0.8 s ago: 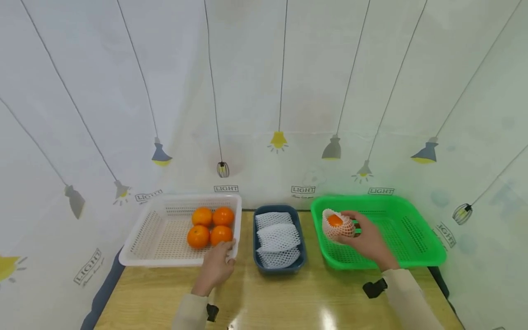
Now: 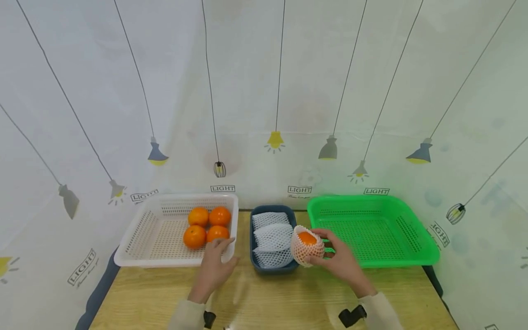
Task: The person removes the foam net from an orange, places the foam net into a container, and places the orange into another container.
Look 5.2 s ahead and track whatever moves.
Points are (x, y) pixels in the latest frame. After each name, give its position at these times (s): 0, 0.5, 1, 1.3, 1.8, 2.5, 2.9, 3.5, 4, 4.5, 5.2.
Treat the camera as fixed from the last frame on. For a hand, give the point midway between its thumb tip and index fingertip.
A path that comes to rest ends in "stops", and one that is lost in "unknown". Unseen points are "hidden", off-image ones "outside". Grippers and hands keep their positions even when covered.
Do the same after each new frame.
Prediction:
orange: (308, 246) (291, 266) (281, 288) (278, 296) (278, 299) (279, 297) (280, 299) (278, 300) stops
white foam net sleeve: (307, 248) (290, 269) (281, 290) (278, 298) (278, 298) (279, 297) (280, 298) (277, 300) stops
left hand: (240, 243) (256, 254) (270, 274) (276, 282) (275, 285) (274, 283) (278, 287) (275, 287) (273, 284) (277, 287) (273, 285)
right hand: (307, 240) (292, 259) (282, 279) (277, 285) (276, 287) (278, 285) (279, 289) (279, 288) (279, 284) (279, 289) (281, 288)

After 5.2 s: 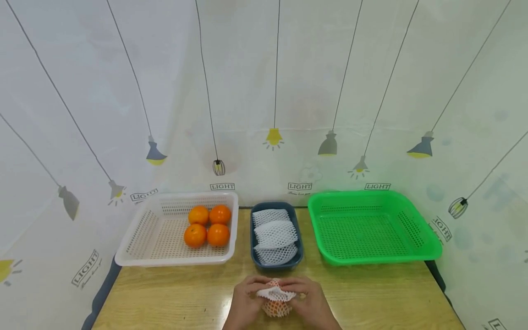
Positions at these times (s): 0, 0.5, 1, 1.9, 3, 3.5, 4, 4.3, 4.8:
orange: (276, 300) (273, 302) (273, 300) (273, 299) (273, 299) (273, 300) (268, 300) (255, 290) (228, 258)
white foam net sleeve: (276, 296) (273, 295) (273, 293) (282, 263) (269, 204) (268, 220) (268, 219) (269, 219) (273, 216)
left hand: (274, 283) (272, 278) (273, 288) (274, 290) (274, 293) (275, 293) (272, 291) (259, 281) (232, 252)
right hand: (282, 286) (278, 287) (278, 287) (286, 255) (276, 203) (269, 227) (267, 226) (263, 224) (250, 228)

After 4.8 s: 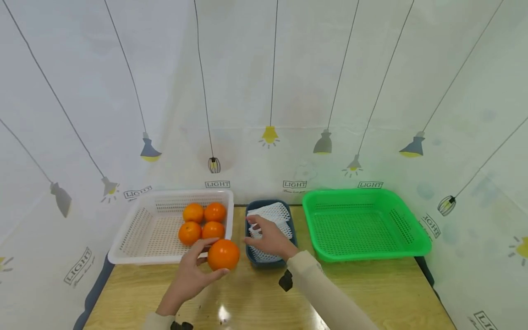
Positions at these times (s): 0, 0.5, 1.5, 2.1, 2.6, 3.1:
orange: (224, 256) (192, 227) (167, 208) (172, 220) stops
left hand: (228, 249) (198, 221) (174, 204) (179, 216) (180, 217) (180, 208)
right hand: (245, 225) (235, 231) (231, 235) stops

